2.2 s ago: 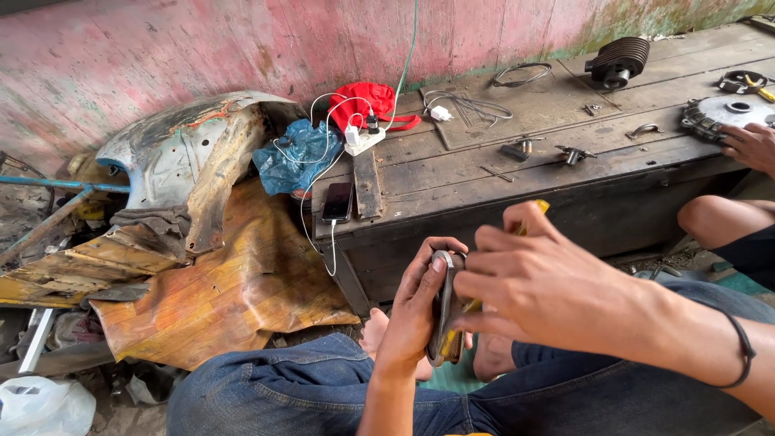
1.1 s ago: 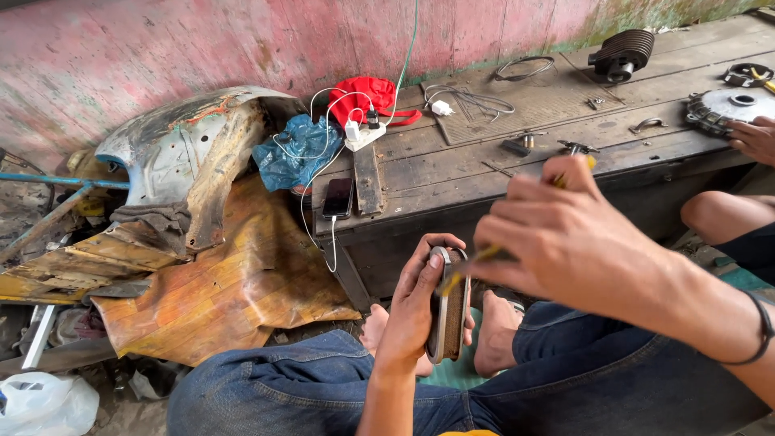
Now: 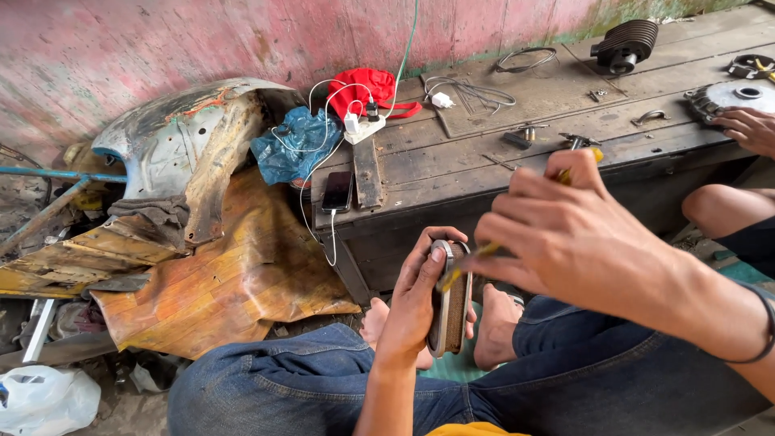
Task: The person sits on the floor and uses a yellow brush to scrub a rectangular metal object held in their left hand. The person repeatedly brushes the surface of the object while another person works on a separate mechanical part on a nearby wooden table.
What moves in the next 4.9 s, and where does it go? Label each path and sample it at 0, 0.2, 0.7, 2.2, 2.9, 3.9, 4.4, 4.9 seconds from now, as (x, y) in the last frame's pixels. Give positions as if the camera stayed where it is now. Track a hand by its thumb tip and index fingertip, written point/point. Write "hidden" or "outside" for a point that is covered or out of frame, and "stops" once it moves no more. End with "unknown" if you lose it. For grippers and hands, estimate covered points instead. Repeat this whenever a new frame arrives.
yellow brush: (506, 230) (489, 274) (508, 230) (504, 244) (503, 249) (499, 257) (508, 233) (502, 255)
right hand: (473, 274)/(476, 265) (451, 320)/(486, 297) (473, 272)/(488, 254) (459, 294)/(488, 271) (456, 296)/(488, 272) (458, 301)/(491, 278) (468, 278)/(495, 257) (460, 301)/(488, 277)

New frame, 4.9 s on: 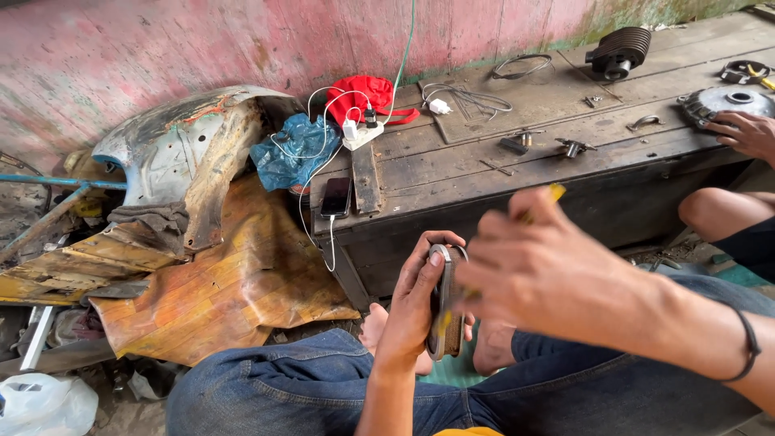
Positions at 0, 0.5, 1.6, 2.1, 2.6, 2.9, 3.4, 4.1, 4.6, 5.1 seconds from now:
yellow brush: (496, 259) (502, 241) (502, 237) (486, 274) (500, 235) (499, 245) (488, 271) (488, 269) (497, 246) (489, 269)
right hand: (455, 305)/(483, 281) (459, 288)/(489, 267) (470, 276)/(475, 266) (445, 314)/(480, 292) (460, 271)/(482, 258) (457, 291)/(484, 266) (458, 304)/(473, 289) (455, 307)/(477, 293) (458, 293)/(482, 280) (449, 309)/(478, 292)

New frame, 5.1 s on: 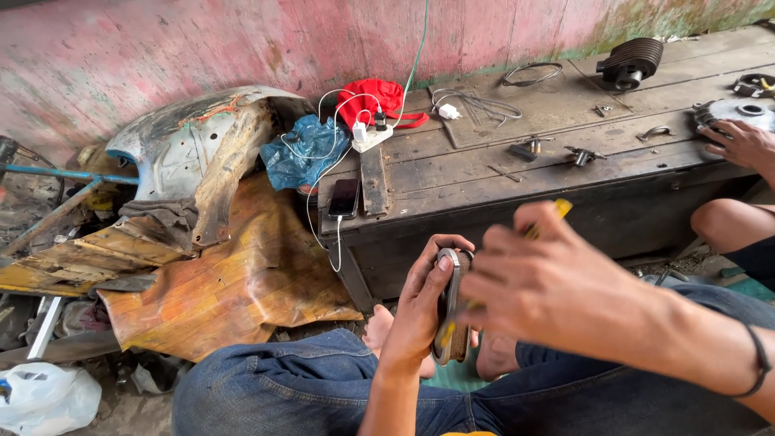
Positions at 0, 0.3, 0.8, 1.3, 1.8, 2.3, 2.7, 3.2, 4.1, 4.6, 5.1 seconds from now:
yellow brush: (499, 271) (497, 270) (515, 250) (510, 255) (511, 255) (506, 253) (505, 245) (502, 263) (550, 194) (530, 231) (545, 278)
oblong metal air filter: (454, 306) (453, 305) (456, 305) (453, 305) (453, 305) (451, 302) (448, 302) (450, 301) (429, 260) (419, 262) (437, 266)
left hand: (450, 256)/(470, 253) (450, 256)/(470, 254) (455, 256)/(471, 256) (452, 257)/(470, 255) (449, 255)/(469, 253) (447, 254)/(465, 251) (443, 253)/(461, 251) (446, 254)/(465, 251) (435, 242)/(405, 217) (399, 234)/(412, 225) (403, 236)/(440, 215)
right hand: (458, 310)/(487, 294) (463, 308)/(486, 295) (468, 291)/(494, 280) (469, 296)/(496, 279) (464, 300)/(497, 281) (462, 299)/(493, 276) (467, 284)/(491, 274) (467, 295)/(483, 285) (517, 228)/(531, 203) (502, 262)/(510, 237) (532, 288)/(532, 272)

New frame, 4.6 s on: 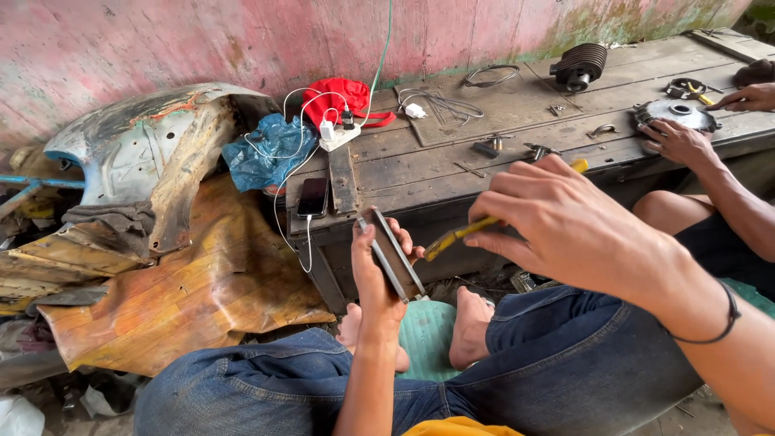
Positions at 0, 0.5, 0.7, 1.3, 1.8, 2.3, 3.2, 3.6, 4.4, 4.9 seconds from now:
yellow brush: (496, 217) (512, 260) (511, 255) (440, 313) (415, 275) (414, 247) (467, 213) (463, 218) (453, 277) (457, 264)
oblong metal air filter: (392, 254) (409, 258) (397, 262) (390, 262) (405, 264) (378, 260) (396, 266) (399, 269) (396, 267) (388, 269)
left hand: (372, 227)/(384, 218) (375, 229)/(411, 208) (362, 230)/(405, 211) (348, 236)/(391, 212) (365, 236)/(408, 220) (333, 236)/(374, 208) (366, 233)/(404, 241) (370, 233)/(405, 249) (366, 232)/(404, 240) (358, 234)/(397, 231)
right hand: (472, 247)/(478, 223) (500, 270)/(499, 256) (500, 266)/(495, 243) (452, 332)/(421, 290) (437, 313)/(413, 270) (441, 259)/(400, 231) (430, 241)/(446, 225) (426, 246)/(444, 226) (420, 317)/(439, 292) (415, 289)/(438, 274)

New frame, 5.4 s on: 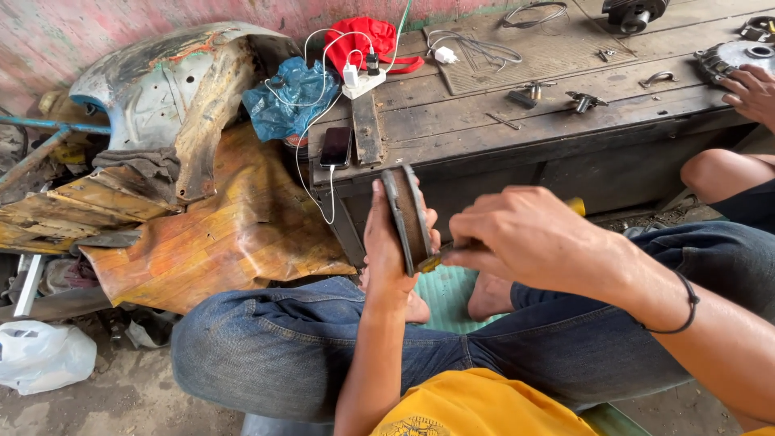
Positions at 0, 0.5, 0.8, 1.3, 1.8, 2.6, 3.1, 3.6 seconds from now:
yellow brush: (494, 240) (464, 217) (453, 226) (495, 173) (465, 179) (439, 222) stops
oblong metal air filter: (407, 219) (381, 215) (391, 217) (414, 211) (418, 218) stops
left hand: (370, 183)/(412, 179) (335, 207)/(373, 187) (353, 194)/(385, 184) (374, 186)/(427, 184) (394, 184)/(426, 200) (390, 186)/(405, 191) (400, 184)/(415, 194) (389, 189)/(412, 191)
right hand: (449, 265)/(480, 249) (436, 229)/(443, 220) (418, 246)/(426, 223) (481, 179)/(477, 159) (470, 186)/(461, 152) (443, 227)/(440, 221) (442, 236)/(442, 229) (437, 244)/(434, 225)

